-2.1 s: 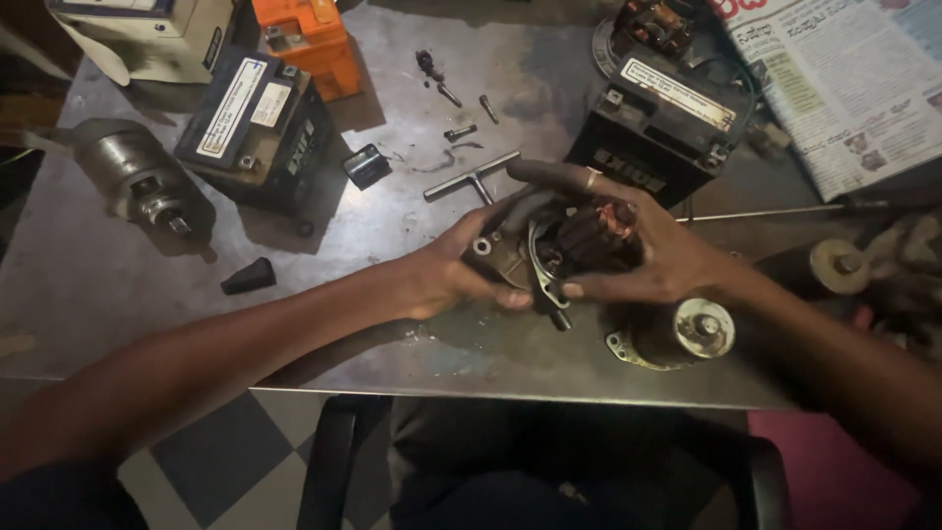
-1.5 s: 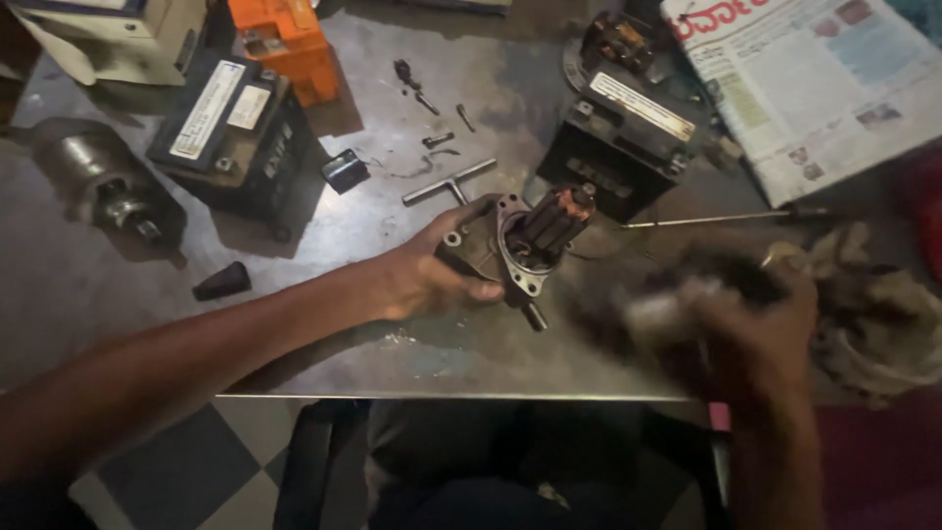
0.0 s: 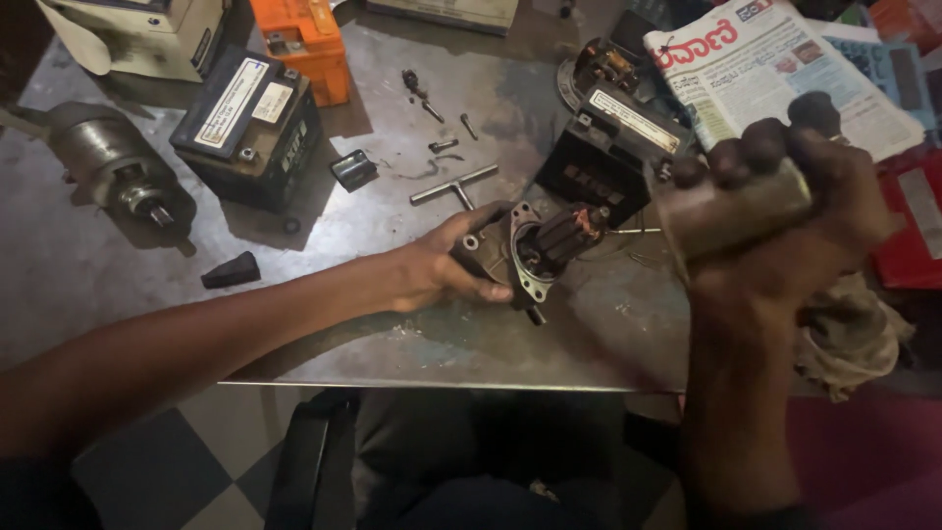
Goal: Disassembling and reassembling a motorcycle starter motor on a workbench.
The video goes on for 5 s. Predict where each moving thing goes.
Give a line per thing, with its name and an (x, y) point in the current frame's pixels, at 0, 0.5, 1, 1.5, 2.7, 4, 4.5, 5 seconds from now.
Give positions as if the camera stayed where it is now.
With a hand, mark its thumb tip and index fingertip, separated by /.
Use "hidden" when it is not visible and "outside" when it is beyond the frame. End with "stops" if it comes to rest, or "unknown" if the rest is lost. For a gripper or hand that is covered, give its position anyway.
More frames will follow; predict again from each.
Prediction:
starter motor base with armature: (518, 250) (520, 251) (516, 254) (518, 255) (502, 274) (499, 278) (499, 278) (491, 273)
cylindrical metal motor housing: (732, 213) (692, 191) (662, 197) (673, 195) (597, 261) (567, 270) (564, 264) (568, 275)
left hand: (498, 302)/(524, 212) (502, 303)/(526, 212) (499, 305)/(521, 215) (502, 307)/(530, 219) (519, 332)/(516, 207) (502, 332)/(503, 209) (501, 317)/(508, 210) (494, 312)/(511, 224)
right hand: (806, 143)/(788, 120) (759, 132)/(757, 99) (732, 131)/(726, 85) (748, 131)/(725, 99) (655, 204)/(637, 198) (584, 244)/(572, 245) (589, 245)/(581, 234) (593, 256)/(620, 249)

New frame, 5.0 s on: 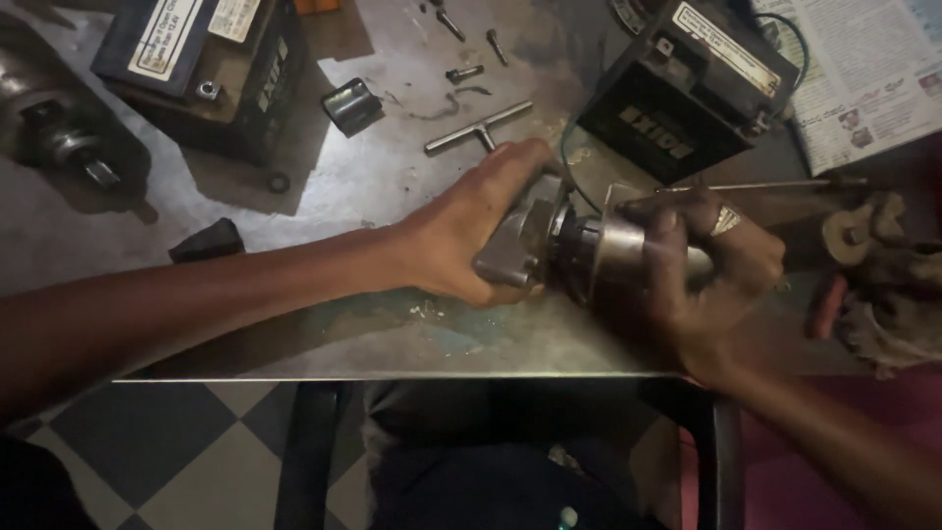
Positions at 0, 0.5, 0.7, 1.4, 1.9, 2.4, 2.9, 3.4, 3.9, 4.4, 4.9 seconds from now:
starter motor base with armature: (530, 236) (534, 231) (533, 221) (533, 212) (533, 211) (526, 206) (524, 183) (616, 228) (657, 171) (579, 178) (533, 165)
cylindrical metal motor housing: (640, 252) (657, 243) (654, 232) (631, 223) (595, 203) (585, 202) (581, 180) (729, 195) (759, 204) (629, 207) (589, 202)
left hand: (529, 284)/(562, 172) (533, 280)/(564, 167) (541, 284)/(563, 181) (532, 268)/(557, 121) (534, 275)/(528, 122) (541, 253)/(552, 121) (545, 241)/(519, 86) (670, 326)/(601, 155) (710, 79)/(653, 134) (646, 63)/(615, 107) (559, 109)/(540, 113)
right hand: (672, 226)/(704, 216) (702, 193)/(664, 214) (711, 176)/(659, 200) (623, 275)/(642, 209) (599, 255)/(606, 198) (580, 250)/(594, 184) (580, 214)/(600, 162) (860, 122)/(785, 134) (812, 165)/(786, 150) (587, 230)/(643, 151) (567, 240)/(573, 165)

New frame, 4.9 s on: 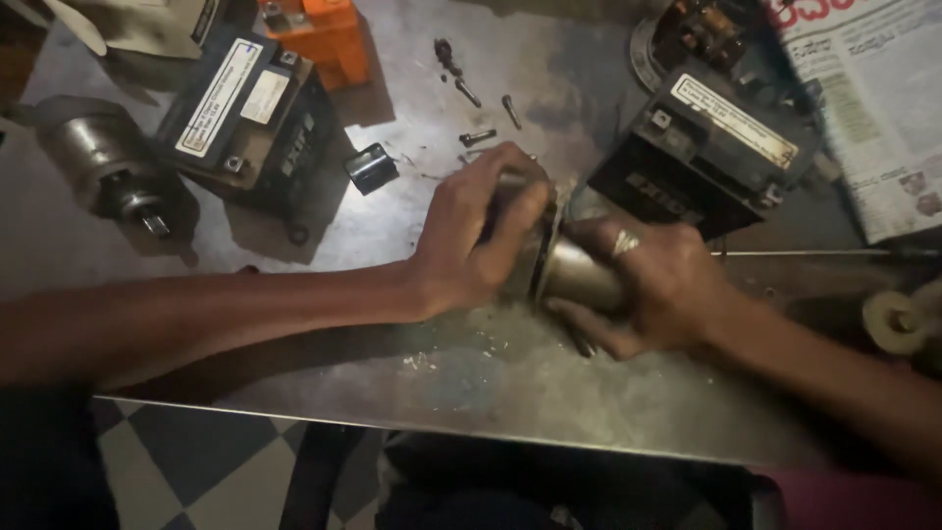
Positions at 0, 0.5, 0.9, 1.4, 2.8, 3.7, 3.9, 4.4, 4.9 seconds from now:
starter motor base with armature: (518, 236) (523, 276) (519, 283) (513, 323) (506, 317) (483, 297) (505, 305) (521, 305) (495, 314)
cylindrical metal motor housing: (584, 268) (582, 290) (601, 286) (586, 351) (602, 297) (552, 260) (574, 267) (572, 264) (492, 270)
left hand: (538, 188)/(530, 187) (545, 193)/(543, 208) (560, 243)/(543, 243) (549, 254)/(540, 275) (527, 294)/(505, 260) (517, 337)/(487, 233) (531, 341)/(516, 247) (530, 348)/(543, 237) (545, 362)/(501, 258)
right hand: (564, 303)/(568, 233) (562, 313)/(568, 258) (560, 328)/(564, 267) (557, 375)/(563, 317) (582, 348)/(578, 257) (586, 318)/(599, 182) (603, 313)/(616, 215) (547, 326)/(611, 196) (544, 342)/(553, 194)

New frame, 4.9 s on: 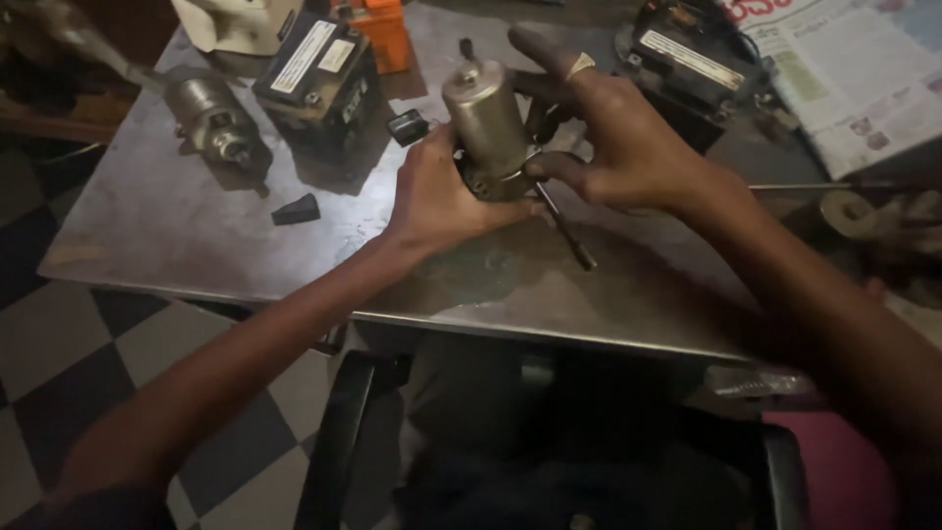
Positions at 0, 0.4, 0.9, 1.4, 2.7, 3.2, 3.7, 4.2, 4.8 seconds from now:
cylindrical metal motor housing: (487, 121) (492, 123) (499, 114) (528, 104) (541, 129) stops
T-handle socket wrench: (556, 218) (556, 218) (556, 218) (558, 202) (715, 72) (714, 77) (713, 83) (711, 88) (708, 102)
left hand: (533, 209)/(496, 136) (528, 204)/(476, 127) (518, 220)/(523, 146) (517, 199)/(523, 110) (514, 225)/(512, 106) (514, 226)/(506, 107) (517, 225)/(506, 104) (517, 225)/(511, 118) (516, 227)/(505, 111)
right hand: (529, 182)/(520, 27) (545, 175)/(534, 133) (551, 168)/(545, 133) (597, 234)/(615, 221) (901, 152)/(858, 172) (808, 164)/(788, 189) (794, 169)/(791, 190) (894, 152)/(828, 168) outside/(926, 224)

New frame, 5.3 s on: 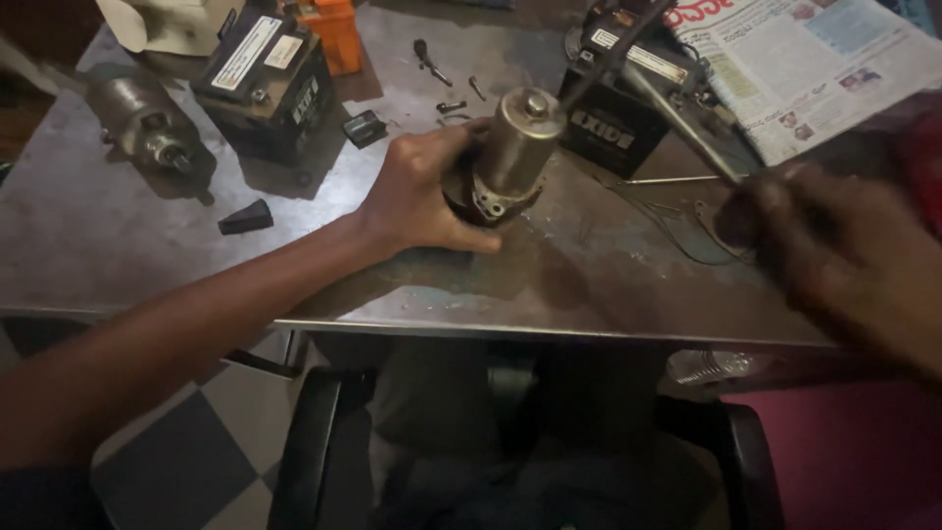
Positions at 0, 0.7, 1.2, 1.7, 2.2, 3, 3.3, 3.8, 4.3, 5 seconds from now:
T-handle socket wrench: (681, 130) hidden hidden hidden (595, 217) (590, 212) (587, 209) (616, 206) (651, 202) (644, 136)
left hand: (503, 243)/(486, 135) (499, 235)/(482, 129) (496, 229)/(475, 134) (485, 245)/(478, 149) (489, 245)/(476, 139) (493, 243)/(480, 132) (492, 235)/(475, 128) (493, 231)/(481, 132) (482, 226)/(473, 137) (484, 232)/(489, 146)
right hand: (847, 191)/(812, 195) (755, 180)/(739, 194) (730, 179)/(725, 211) (786, 266)/(771, 256) (678, 282)/(688, 284) (661, 268)/(659, 276) (665, 269)/(669, 278) (670, 280)/(650, 272) (716, 256)/(699, 259) (725, 258)/(716, 278)

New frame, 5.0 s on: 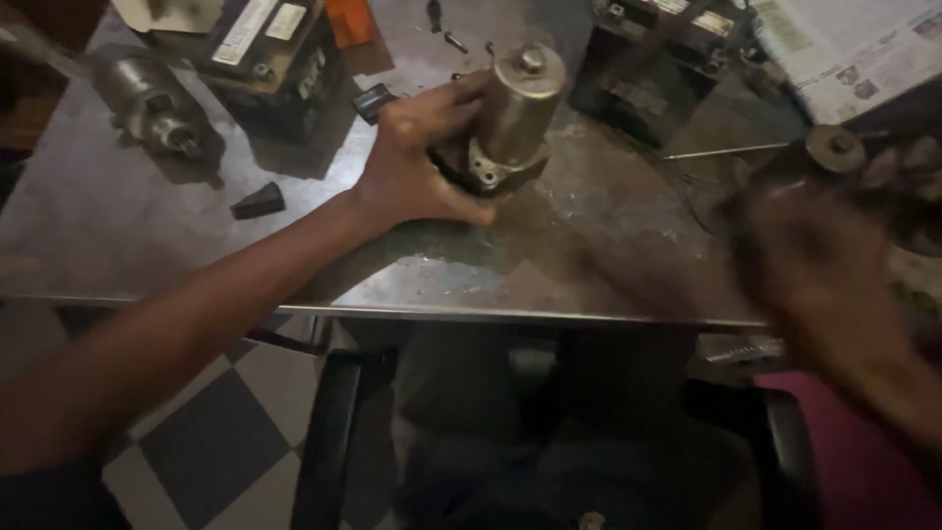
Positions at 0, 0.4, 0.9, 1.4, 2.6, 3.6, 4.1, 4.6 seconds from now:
starter motor base with armature: (483, 171) (481, 168) (480, 170) (478, 168) (496, 158) (478, 143) (473, 144) (480, 161)
cylindrical metal motor housing: (518, 106) (509, 104) (511, 105) (507, 104) (568, 128) (550, 144) (546, 113) (541, 134)
T-handle socket wrench: (670, 88) (638, 150) (602, 218) (670, 89) (664, 207) stops
left hand: (492, 201)/(495, 105) (493, 200)/(492, 101) (488, 206)/(488, 102) (487, 198)/(487, 106) (522, 213)/(517, 113) (520, 194)/(490, 56) (487, 208)/(496, 96) (506, 208)/(501, 71)
right hand: (760, 224)/(749, 247) (759, 213)/(753, 202) (714, 235)/(712, 222) (718, 224)/(692, 251) (695, 166)/(712, 119) (570, 168)/(577, 111) (575, 128)/(575, 53) (592, 164)/(521, 92)

